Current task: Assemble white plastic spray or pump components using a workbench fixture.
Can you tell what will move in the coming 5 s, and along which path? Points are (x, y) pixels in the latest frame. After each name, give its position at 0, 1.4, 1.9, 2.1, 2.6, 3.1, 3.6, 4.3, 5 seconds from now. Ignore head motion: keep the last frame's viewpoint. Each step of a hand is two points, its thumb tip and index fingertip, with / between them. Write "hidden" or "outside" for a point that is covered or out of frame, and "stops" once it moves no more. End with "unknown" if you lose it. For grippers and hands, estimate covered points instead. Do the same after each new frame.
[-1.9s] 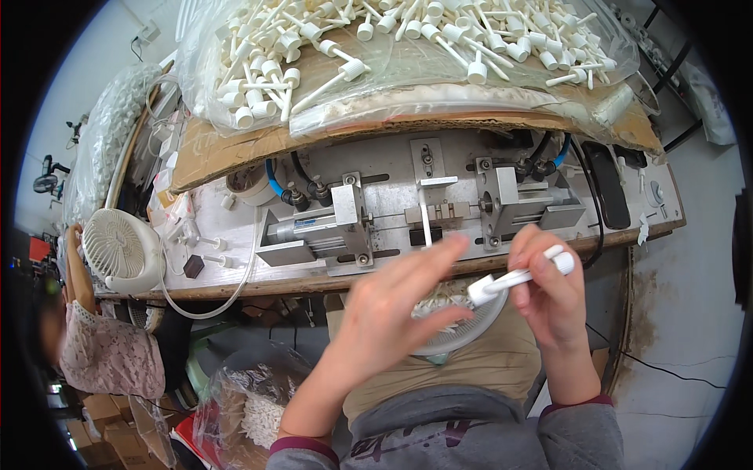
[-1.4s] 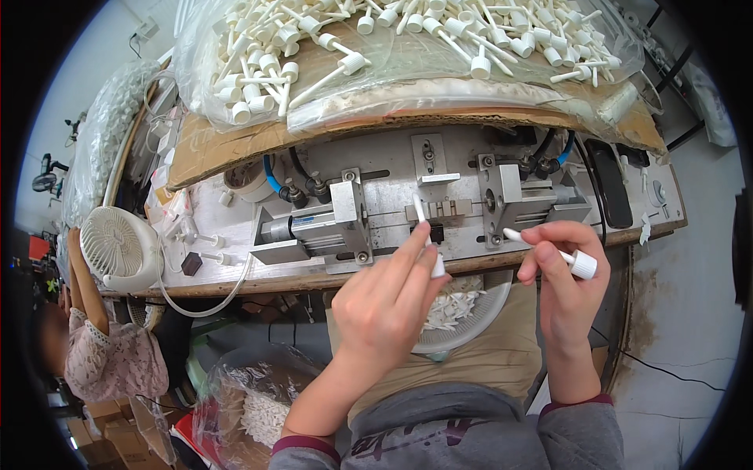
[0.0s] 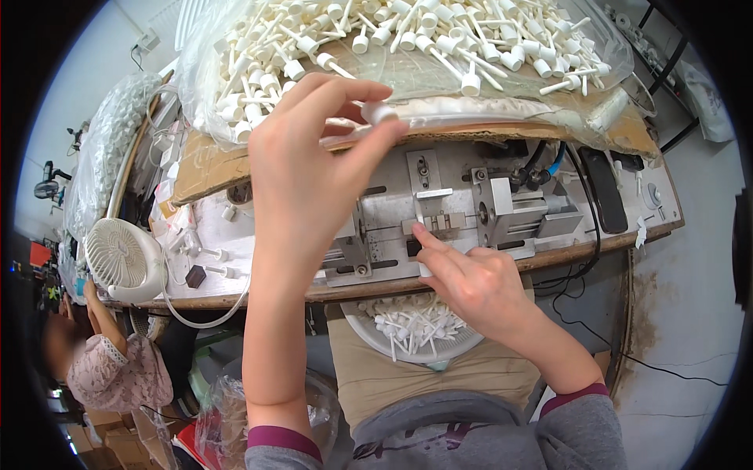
white plastic pump stem: (379, 113) (419, 241) (414, 231) (414, 235) (424, 244) (421, 225) hidden hidden hidden
white plastic pump stem: hidden hidden (501, 208) (506, 229) (511, 210) (478, 237) (419, 236) hidden hidden
white plastic pump stem: (335, 67) (335, 67) (335, 67) (335, 67) (335, 67) (335, 67) (363, 126) (411, 239) (421, 223)
left hand: (397, 125)/(383, 95) (416, 250)/(386, 180) (418, 270)/(422, 248) (433, 283)/(437, 256) (429, 279)/(431, 245) (434, 281)/(433, 248) (341, 58)/(348, 50) (429, 299)/(420, 257) (430, 278)/(430, 257)
right hand: (435, 280)/(434, 264) (474, 134)/(476, 125) (487, 219)/(501, 208) (491, 241)/(500, 224) (512, 258)/(507, 203) (479, 288)/(483, 255) (444, 277)/(440, 264) (404, 50)/(434, 14) (434, 88)/(432, 68)

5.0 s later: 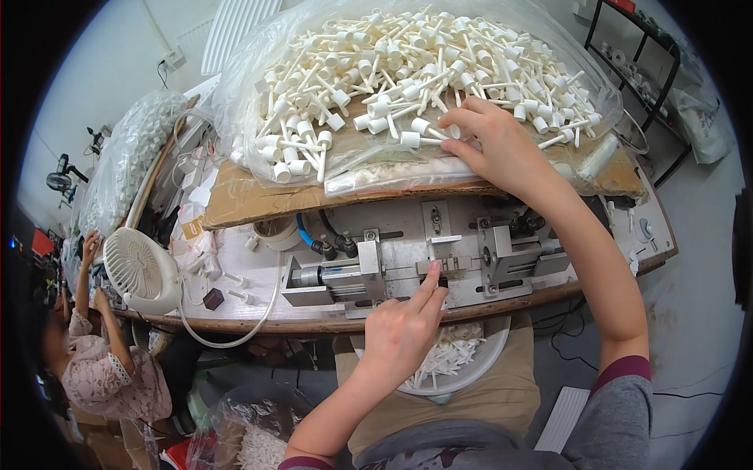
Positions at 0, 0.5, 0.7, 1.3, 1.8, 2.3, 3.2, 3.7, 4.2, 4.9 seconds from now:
white plastic pump stem: (433, 264) (436, 277) (449, 328) hidden hidden hidden hidden hidden hidden hidden
white plastic pump stem: (453, 132) (491, 119) (501, 107) (454, 232) (449, 298) (437, 282) hidden hidden hidden hidden
white plastic pump stem: hidden hidden hidden (475, 255) (456, 297) (381, 316) (442, 290) (437, 275) hidden hidden
white plastic pump stem: hidden hidden hidden (435, 212) (486, 280) (391, 306) (399, 313) (411, 307) (451, 250) (438, 266)
left hand: (439, 313)/(440, 294) (445, 324)/(443, 303) (476, 350)/(457, 292) (401, 259)/(447, 237) (451, 311)/(464, 288) (373, 321)/(396, 314) (412, 335)/(403, 293) (419, 347)/(408, 311) (455, 301)/(448, 288) (462, 295)/(452, 268)
right hand: (448, 146)/(448, 127) (467, 140)/(476, 122) (468, 126)/(481, 113) (449, 275)/(438, 226) (472, 315)/(464, 290) (452, 329)/(446, 304) (446, 331)/(443, 304) (447, 315)/(443, 293) (478, 131)/(487, 118) (496, 134)/(473, 120)

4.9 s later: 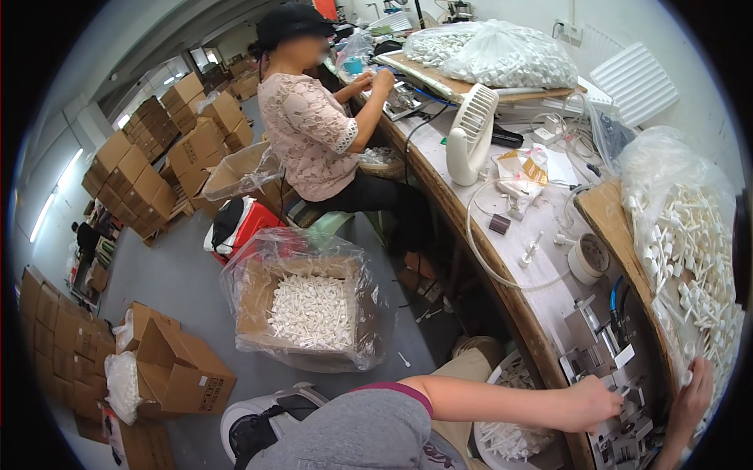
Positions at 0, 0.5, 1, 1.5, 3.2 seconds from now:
white plastic pump stem: hidden (670, 421) (639, 446) (615, 414) hidden
white plastic pump stem: hidden (637, 454) (626, 469) (611, 462) (658, 431)
left hand: (593, 429)/(611, 410) (588, 427)/(608, 413) (579, 424)/(597, 414) (588, 433)/(612, 419) outside
right hand: (694, 382)/(699, 361) (651, 428)/(664, 416) (617, 452)/(635, 454) (593, 454)/(610, 440) outside

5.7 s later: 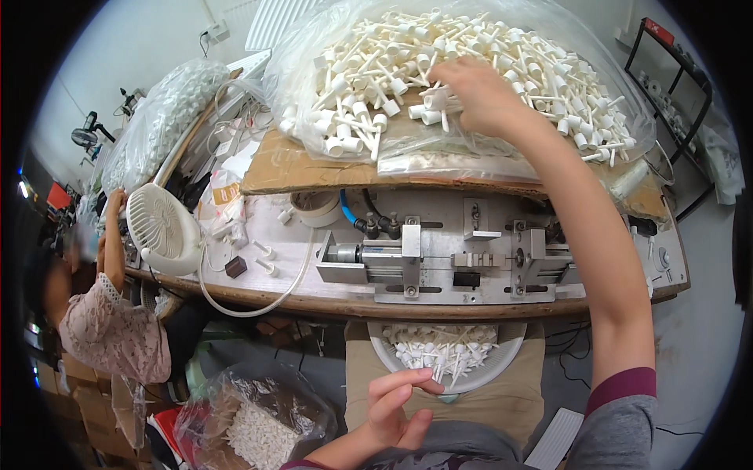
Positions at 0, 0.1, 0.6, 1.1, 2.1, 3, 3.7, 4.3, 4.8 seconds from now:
white plastic pump stem: hidden hidden (476, 126) (518, 138) (467, 277) hidden hidden hidden hidden
white plastic pump stem: hidden hidden hidden hidden (477, 183) (461, 272) (466, 267) hidden hidden
white plastic pump stem: hidden hidden hidden hidden hidden hidden hidden (481, 284) (465, 261)
white plastic pump stem: hidden hidden hidden hidden hidden hidden (475, 114) (525, 224) (541, 272)
white plastic pump stem: hidden hidden hidden hidden hidden hidden hidden (515, 264) (548, 277)
left hand: (427, 412)/(401, 384) (426, 408)/(403, 382) (435, 371)/(413, 319) (487, 225)/(488, 188) (482, 227)/(488, 192) (457, 316)/(463, 294) (463, 307)/(468, 289) (473, 315)/(475, 278) (463, 308)/(470, 286)
right hand: (467, 102)/(435, 82) (458, 111)/(428, 100) (474, 128)/(481, 117) (500, 143)/(506, 138) (477, 321)/(476, 302) (457, 128)/(470, 90) (486, 136)/(489, 121) (516, 242)/(500, 241) (523, 275)/(531, 264)

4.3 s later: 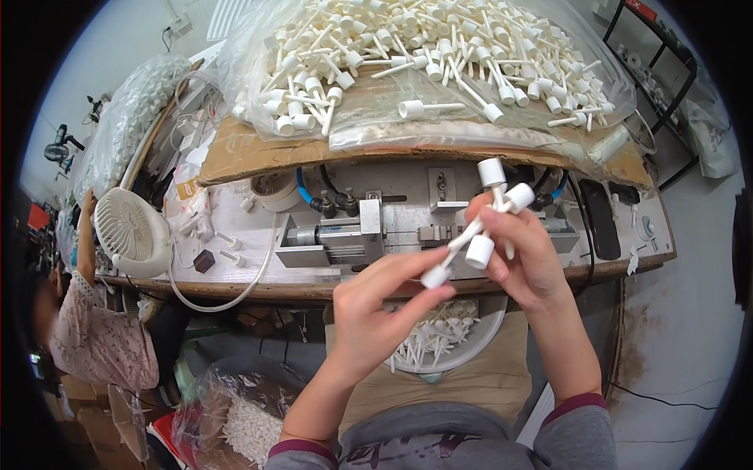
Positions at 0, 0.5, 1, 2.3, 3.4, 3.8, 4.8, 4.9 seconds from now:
white plastic pump stem: (449, 258) (434, 234) (436, 241) hidden hidden hidden hidden hidden
white plastic pump stem: (495, 190) (517, 242) (479, 280) (434, 234) hidden hidden hidden hidden
white plastic pump stem: (486, 235) (524, 248) (481, 271) (553, 246) (435, 233) (443, 244) hidden hidden
white plastic pump stem: (478, 100) (478, 100) (478, 100) (478, 100) (491, 116) (478, 236) (438, 250) hidden
white plastic pump stem: (426, 108) (426, 108) (426, 108) (426, 108) (426, 108) (426, 108) (426, 239) (436, 255)
left hand: (444, 293)/(443, 252) (436, 284)/(441, 261) (483, 313)/(468, 274) (438, 286)/(440, 264) (437, 284)/(440, 262) (445, 227)/(444, 190) (425, 283)/(428, 248) (432, 298)/(438, 270)
right hand: (485, 211)/(469, 211) (497, 246)/(505, 234) (479, 276)/(474, 248) (561, 238)/(538, 274) (493, 126)/(488, 115) (479, 272)/(487, 251) (462, 48)/(442, 35) (442, 49)/(419, 42)

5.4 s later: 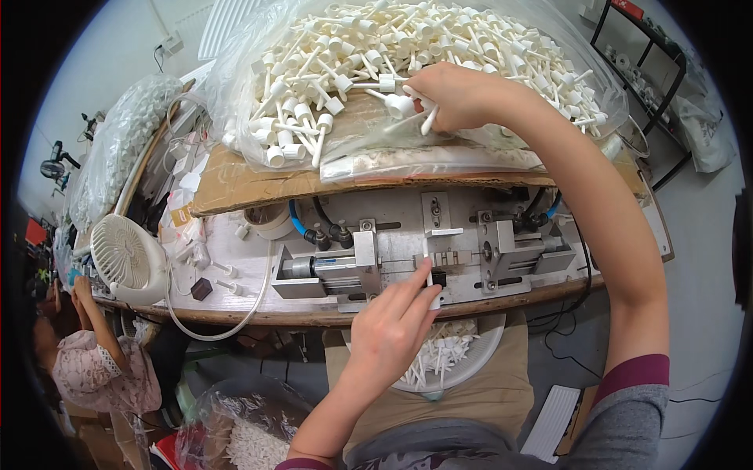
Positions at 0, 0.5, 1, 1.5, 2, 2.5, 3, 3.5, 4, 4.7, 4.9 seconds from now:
white plastic pump stem: (429, 274) (432, 259) hidden hidden hidden hidden hidden hidden hidden hidden hidden
white plastic pump stem: hidden (453, 139) (455, 193) (433, 262) hidden hidden hidden hidden hidden hidden hidden
white plastic pump stem: hidden hidden (471, 180) (508, 203) (501, 264) (430, 259) hidden hidden hidden hidden hidden
white plastic pump stem: hidden hidden (447, 134) (447, 134) (447, 134) (463, 137) (432, 269) (431, 259) (422, 338) hidden hidden
white plastic pump stem: hidden hidden (428, 125) (428, 125) (428, 125) (428, 125) (428, 125) (465, 141) (444, 284) (433, 262) (432, 274)
white plastic pump stem: hidden (410, 113) (410, 113) (410, 113) (410, 113) (410, 113) (410, 113) (410, 113) (405, 112) (415, 173) (414, 236)
left hand: (434, 313)/(435, 290) (437, 310)/(439, 290) (465, 275)/(455, 235) (435, 317)/(440, 296) (455, 293)/(452, 263) (488, 146)/(442, 135) (426, 311)/(430, 285) (436, 312)/(436, 291) (408, 118)/(409, 97) (422, 213)/(420, 169) (408, 287)/(417, 245)
right hand: (438, 127)/(428, 108) (477, 154)/(471, 129) (475, 203)/(478, 177) (505, 246)/(517, 210) (495, 298)/(497, 269) (445, 310)/(443, 297) (465, 159)/(470, 144) (468, 161)/(480, 140) (455, 317)/(453, 298) (449, 316)/(447, 296) (452, 292)/(446, 272)

